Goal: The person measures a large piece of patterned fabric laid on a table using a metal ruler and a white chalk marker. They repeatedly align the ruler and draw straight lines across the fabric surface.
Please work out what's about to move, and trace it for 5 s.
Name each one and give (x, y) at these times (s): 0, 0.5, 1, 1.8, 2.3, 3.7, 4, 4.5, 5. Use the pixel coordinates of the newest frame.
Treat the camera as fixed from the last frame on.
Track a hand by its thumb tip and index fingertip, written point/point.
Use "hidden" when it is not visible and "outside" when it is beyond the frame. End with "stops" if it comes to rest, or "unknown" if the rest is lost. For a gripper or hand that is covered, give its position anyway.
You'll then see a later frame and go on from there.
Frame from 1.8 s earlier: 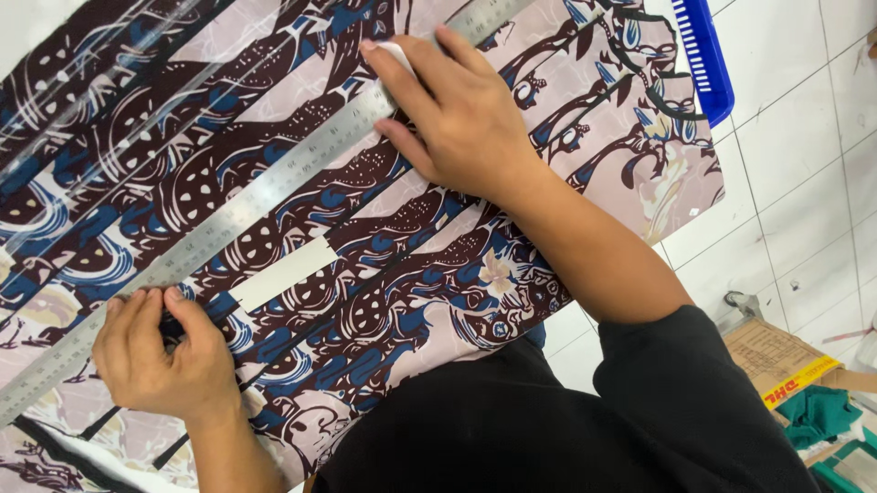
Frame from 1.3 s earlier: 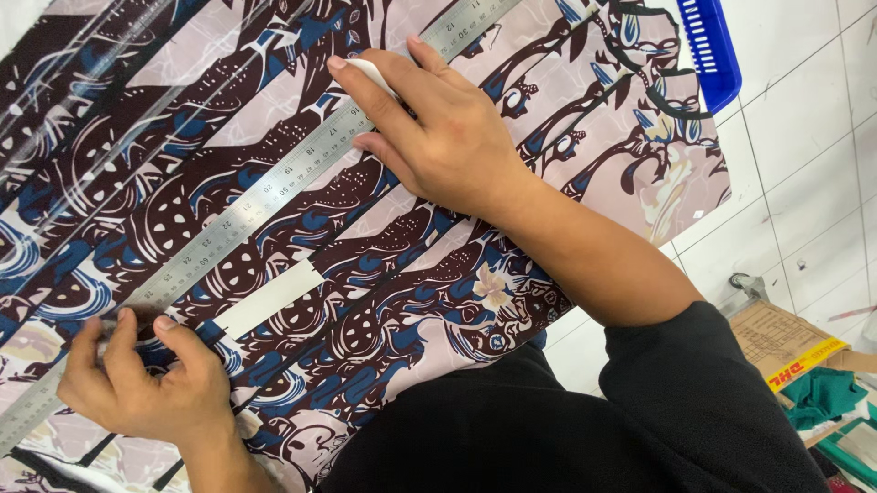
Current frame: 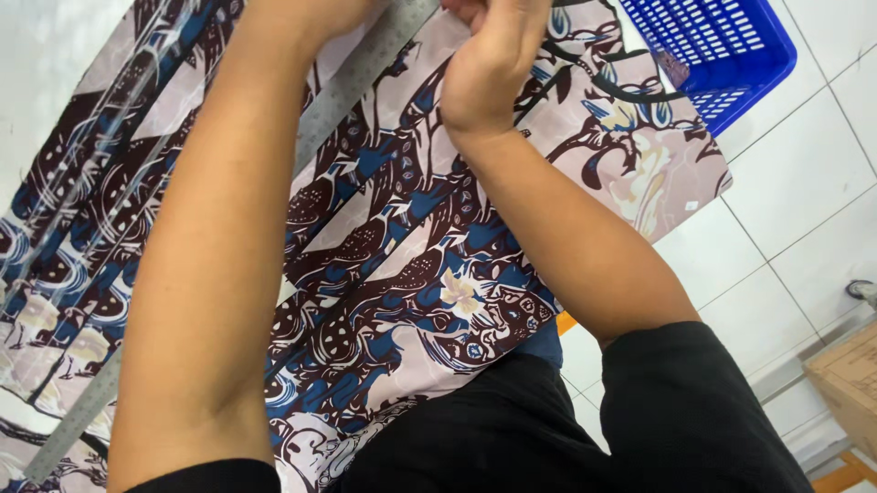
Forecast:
long metal ruler: (284, 164) (289, 167) (265, 190) (266, 178) (267, 185) (256, 233) (227, 264) (220, 270) (211, 266)
white tailor's chalk: hidden hidden hidden outside outside hidden (305, 69) (262, 117) (252, 117)
right hand: outside outside outside outside outside outside (342, 133)/(286, 79) (310, 174)/(237, 124) (298, 168)/(225, 124)

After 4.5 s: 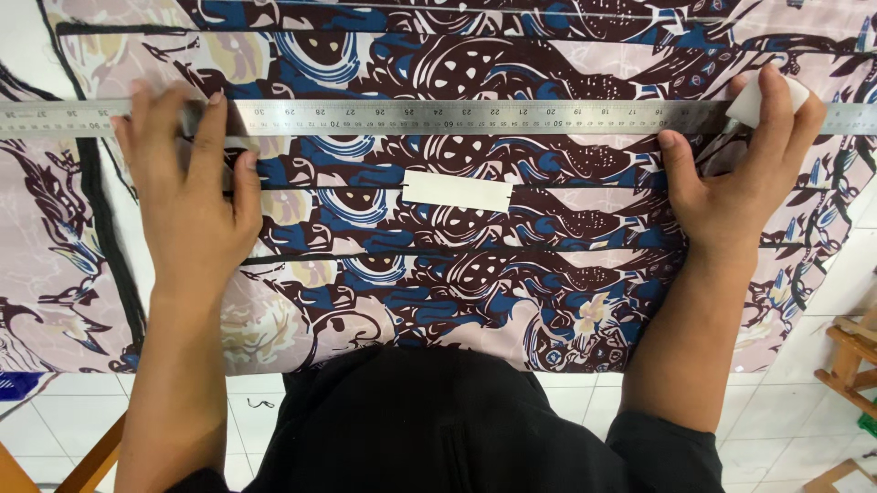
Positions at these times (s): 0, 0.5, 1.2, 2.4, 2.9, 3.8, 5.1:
long metal ruler: (548, 116) (557, 108) (533, 100) (517, 95) (530, 93) (571, 99) (582, 100)
white tailor's chalk: (765, 100) (774, 97) (751, 88) (704, 121) (709, 121) (721, 120) (727, 117)
left hand: (246, 155)/(218, 109) (264, 179)/(213, 121) (260, 173)/(196, 107) (262, 178)/(197, 113) (261, 177)/(196, 108) (277, 173)/(221, 115) (279, 175)/(222, 118)
right hand: (663, 141)/(762, 84) (674, 132)/(773, 78) (657, 120)/(748, 67) (638, 148)/(707, 107) (641, 150)/(715, 106) (642, 140)/(732, 104) (640, 140)/(747, 102)

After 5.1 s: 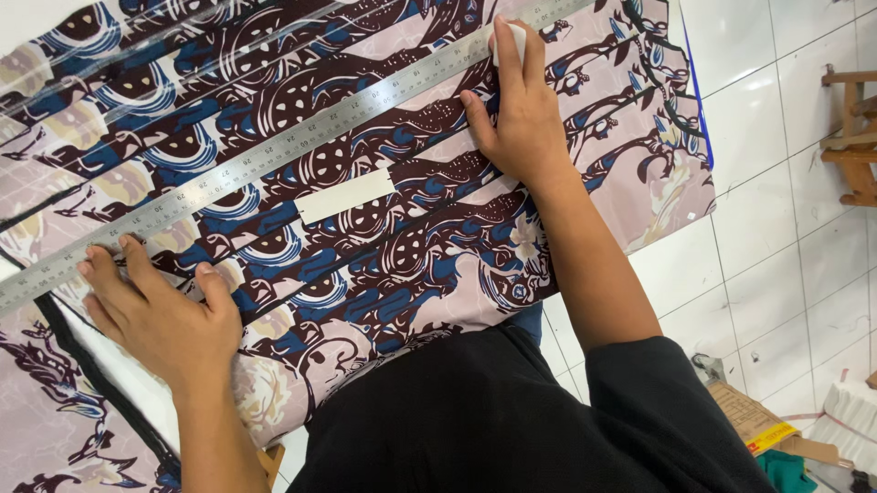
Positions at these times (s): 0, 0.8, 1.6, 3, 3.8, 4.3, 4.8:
long metal ruler: (397, 88) (327, 94) (285, 104) (224, 141) (306, 99) (362, 80) (351, 74)
white tailor's chalk: (508, 42) (424, 66) (238, 105) (5, 157) (120, 136) outside hidden
left hand: (200, 269)/(130, 245) (176, 254)/(108, 216) (182, 244)/(123, 201) (191, 246)/(104, 208) (195, 241)/(113, 192) (211, 225)/(122, 180) (203, 223)/(114, 186)
right hand: (467, 93)/(507, 24) (413, 82)/(396, 60) (237, 106)/(232, 98) (31, 170)/(8, 152) (153, 170)/(118, 159) (477, 7)/(474, 8) outside

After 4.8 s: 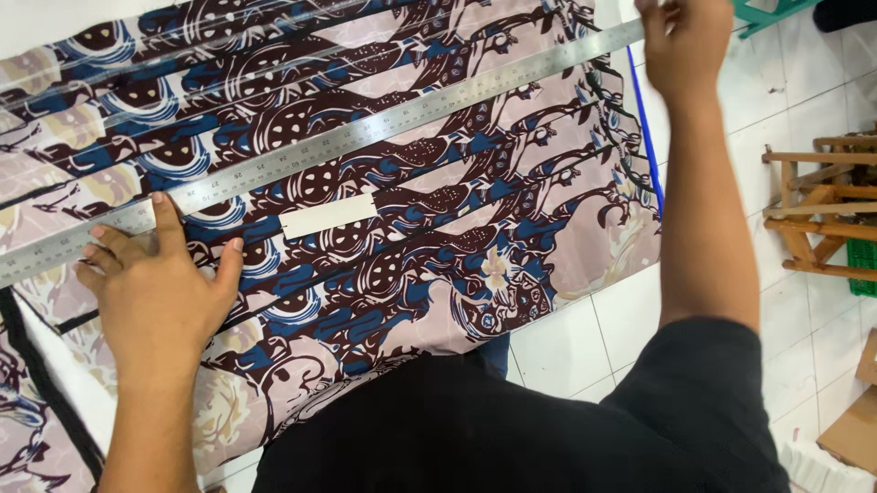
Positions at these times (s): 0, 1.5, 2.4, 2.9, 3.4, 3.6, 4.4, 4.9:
long metal ruler: (388, 122) (350, 107) (354, 99) (363, 97) (363, 98) (365, 99) (343, 117) (323, 148)
white tailor's chalk: hidden (450, 112) (447, 105) (451, 105) (435, 92) (424, 88) hidden hidden
white rectangular card template: (327, 215) (327, 215) (327, 215) (327, 215) (327, 215) (327, 215) (308, 198) (334, 144)
left hand: (233, 241)/(152, 199) (184, 241)/(86, 209) (184, 240)/(92, 207) (185, 248)/(92, 215) (183, 249)/(97, 211) (186, 243)/(104, 205) (154, 189)/(148, 191) (187, 221)/(171, 222)
right hand: outside (439, 114)/(442, 90) (441, 105)/(449, 81) (444, 105)/(451, 88) (428, 94)/(432, 66) (425, 94)/(426, 64) (323, 215)/(316, 172) (320, 220)/(319, 210)

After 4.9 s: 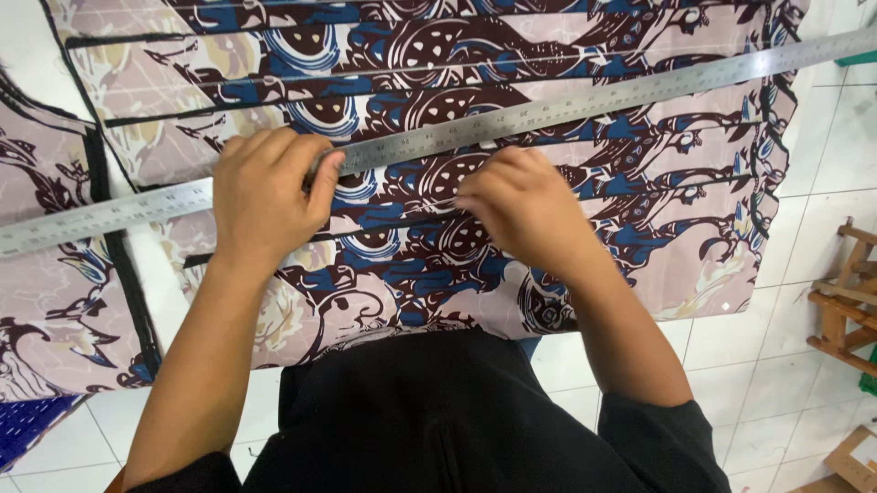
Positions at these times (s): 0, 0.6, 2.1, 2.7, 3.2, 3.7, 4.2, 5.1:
long metal ruler: (500, 122) (544, 90) stops
white tailor's chalk: hidden (524, 172) (524, 172) (524, 172) (524, 172) (524, 172) (524, 172) (565, 82)
white rectangular card template: (504, 115) (569, 51) (517, 81) (513, 65) (505, 62) (503, 62) (508, 67) (515, 63)
left hand: (339, 154)/(323, 149) (381, 57)/(371, 30) (497, 173)/(483, 103) (508, 163)/(482, 94) (515, 159)/(481, 91) (514, 161)/(480, 89) (513, 154)/(488, 78) (511, 157)/(492, 75)
right hand: (467, 198)/(472, 190) (592, 34)/(594, 29) (527, 92)/(532, 67) (523, 76)/(516, 59) (512, 70)/(507, 50) (509, 72)/(506, 50) (524, 94)/(527, 68) (558, 84)/(563, 49)

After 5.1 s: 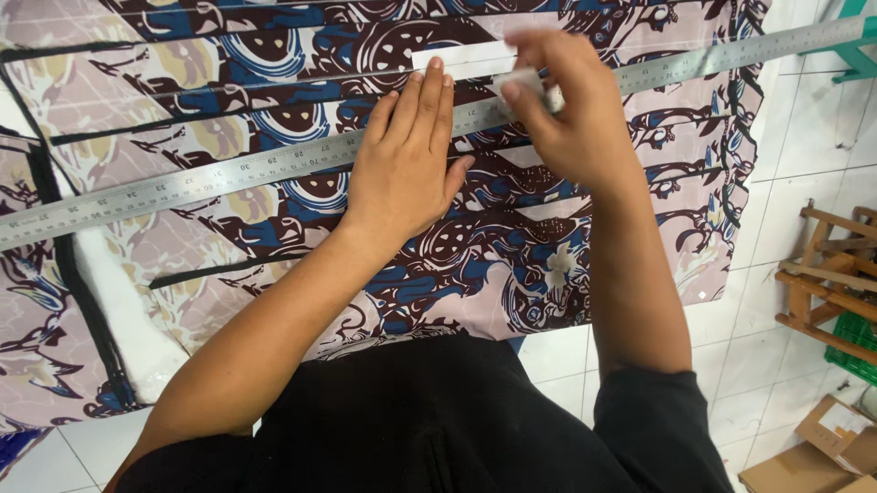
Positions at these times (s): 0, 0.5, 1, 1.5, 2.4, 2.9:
white tailor's chalk: (518, 85) (508, 68) (448, 32) (442, 36) (561, 111) (562, 109)
white rectangular card template: (467, 60) (464, 56) (466, 58) (465, 53) (463, 51) (375, 49)
left hand: (469, 161)/(442, 77) (469, 155)/(440, 73) (468, 156)/(442, 73) (470, 153)/(441, 67) (455, 126)/(432, 66) (383, 144)/(347, 74)
right hand: (511, 87)/(513, 50) (501, 64)/(505, 46) (469, 30)/(463, 30) (461, 36)/(452, 35) (555, 113)/(560, 104) (557, 113)/(562, 104)

